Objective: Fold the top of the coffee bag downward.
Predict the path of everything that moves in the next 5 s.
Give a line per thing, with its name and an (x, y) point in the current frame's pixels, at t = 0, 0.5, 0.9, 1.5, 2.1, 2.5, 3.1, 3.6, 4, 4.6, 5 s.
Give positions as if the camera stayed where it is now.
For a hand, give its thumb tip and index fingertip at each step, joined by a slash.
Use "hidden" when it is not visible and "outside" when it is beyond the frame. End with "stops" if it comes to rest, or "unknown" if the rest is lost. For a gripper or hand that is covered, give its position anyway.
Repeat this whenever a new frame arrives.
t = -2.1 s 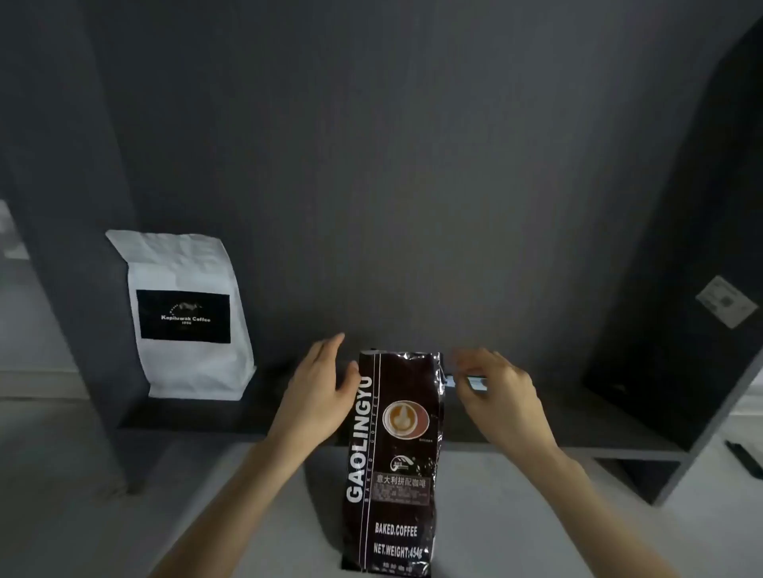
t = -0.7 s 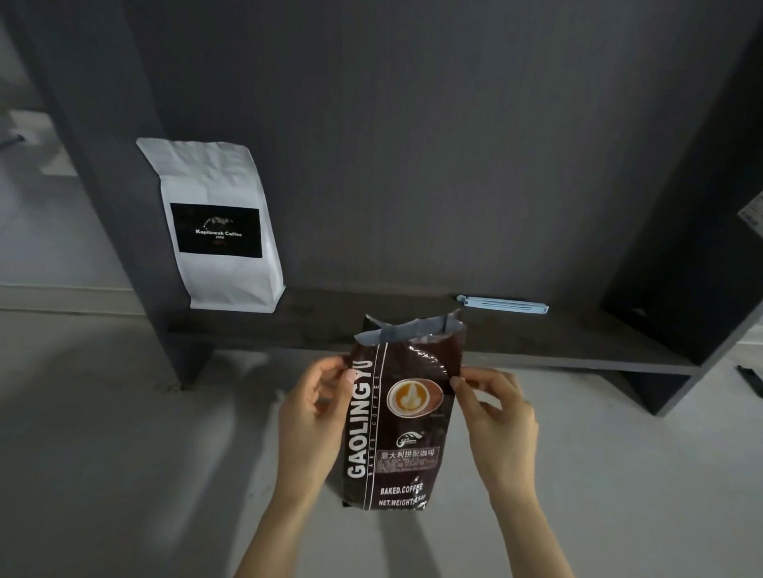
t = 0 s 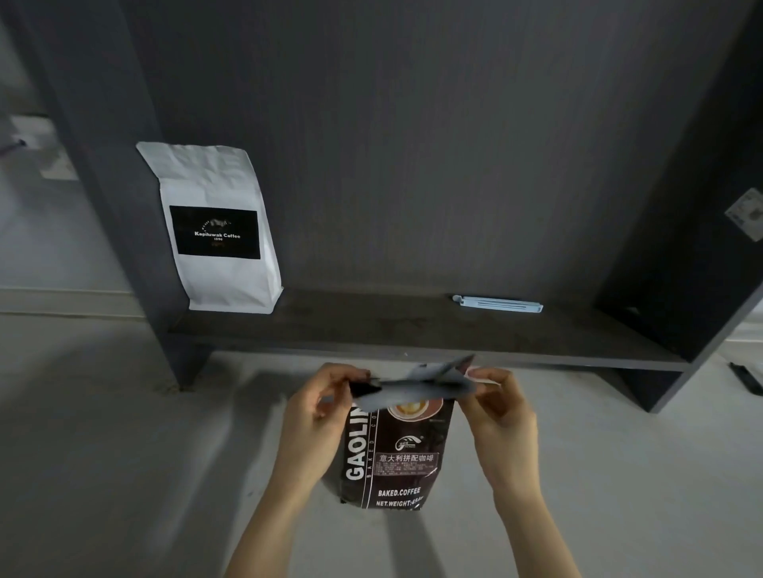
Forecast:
left hand: (351, 388)/(368, 381) (358, 391)/(367, 387) (360, 418)/(368, 382) (356, 409)/(353, 383) (378, 414)/(383, 367) (379, 400)/(386, 383) (390, 401)/(396, 391) (396, 396)/(408, 387) (362, 401)/(365, 379) (372, 408)/(374, 379) (371, 392)/(374, 376)
right hand: (458, 386)/(461, 377) (459, 380)/(444, 386) (432, 424)/(430, 383) (443, 412)/(442, 404) (442, 398)/(445, 377) (444, 403)/(448, 398) (417, 400)/(414, 390) (428, 403)/(428, 389) (440, 404)/(439, 392) (443, 410)/(449, 417) (443, 396)/(449, 404)

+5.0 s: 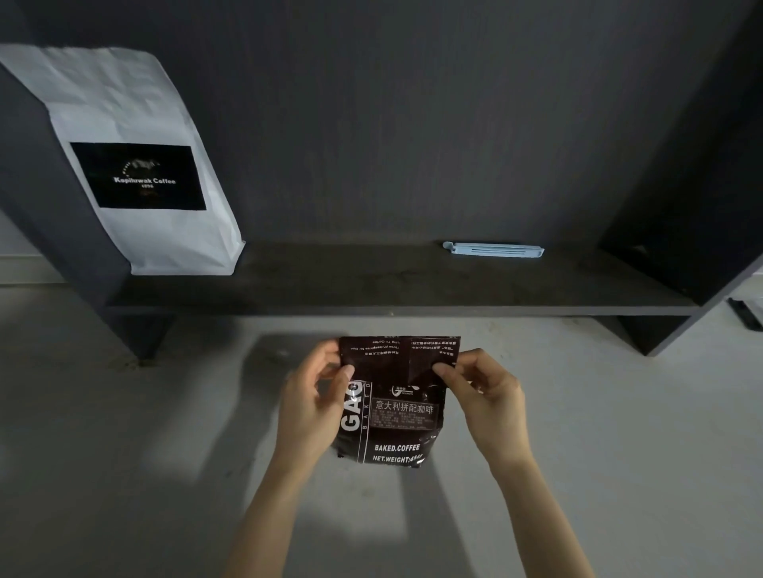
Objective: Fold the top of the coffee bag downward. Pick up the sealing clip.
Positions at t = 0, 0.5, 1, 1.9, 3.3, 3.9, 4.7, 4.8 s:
dark brown coffee bag: (395, 400) (398, 350) (396, 339) (395, 337) (393, 347) stops
light blue sealing clip: (494, 249) (494, 249) (494, 249) (476, 255) (404, 363) (365, 377) (429, 284) (447, 266)
left hand: (353, 364)/(356, 347) (358, 317)/(358, 288) (357, 307)/(354, 278) (357, 297)/(348, 269) (326, 328)/(347, 316) (275, 337)/(293, 326) (293, 288)/(310, 277) (298, 276)/(312, 262)
right hand: (435, 365)/(443, 376) (433, 321)/(438, 312) (486, 257)/(480, 245) (482, 258)/(477, 245) (427, 377)/(417, 352) (417, 404)/(406, 398) (502, 313)/(486, 308) (516, 292)/(499, 283)

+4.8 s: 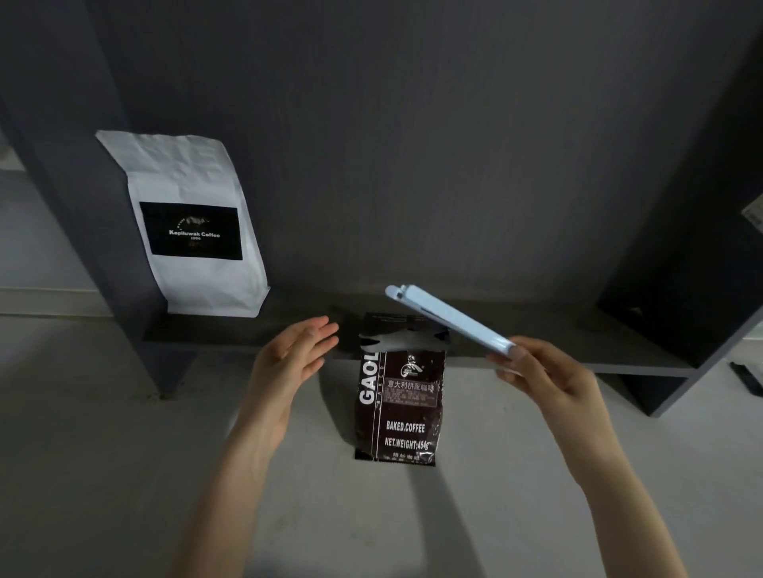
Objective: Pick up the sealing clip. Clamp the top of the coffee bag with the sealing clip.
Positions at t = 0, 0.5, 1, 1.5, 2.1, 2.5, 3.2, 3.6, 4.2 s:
dark brown coffee bag: (401, 390) (402, 383) (407, 403) (404, 417) (401, 420) (403, 420) (400, 421) (401, 420) (395, 424)
light blue sealing clip: (452, 319) (466, 308) (459, 347) (416, 376) (409, 373) (412, 375) (406, 377) (406, 377) (388, 373)
left hand: (321, 322)/(333, 311) (375, 322)/(369, 312) (379, 366)/(378, 339) (378, 386)/(386, 366) (375, 380)/(373, 355) (374, 379)/(364, 351) (365, 380)/(356, 358) (365, 380)/(356, 356) (354, 376)/(353, 359)
right hand: (513, 346)/(497, 337) (513, 329)/(503, 322) (510, 371)/(501, 362) (466, 379)/(463, 362) (463, 379)/(461, 368) (467, 381)/(461, 367) (459, 381)/(456, 368) (460, 382)/(459, 362) (364, 366)/(359, 351)

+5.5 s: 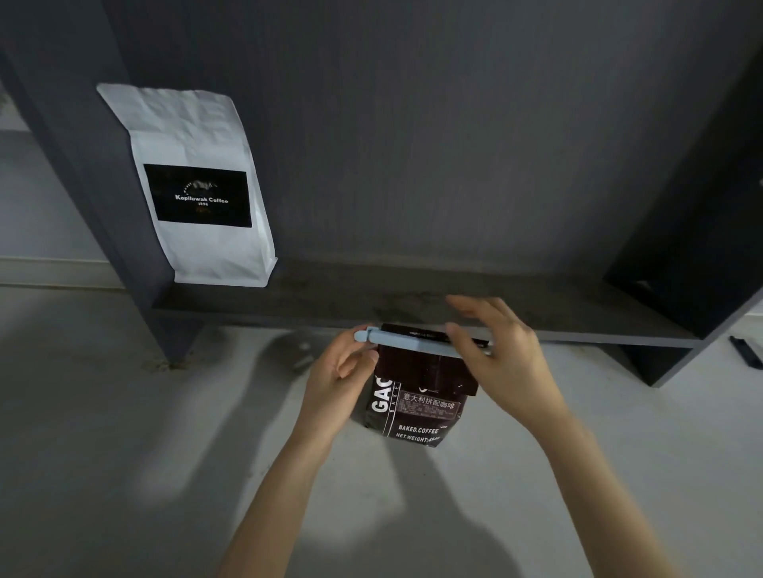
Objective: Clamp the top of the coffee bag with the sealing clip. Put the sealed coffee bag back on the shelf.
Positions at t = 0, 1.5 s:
dark brown coffee bag: (420, 390) (330, 206)
light blue sealing clip: (423, 344) (321, 141)
left hand: (376, 353)/(385, 328) (287, 229)/(270, 185)
right hand: (447, 322)/(445, 291) (369, 222)/(366, 200)

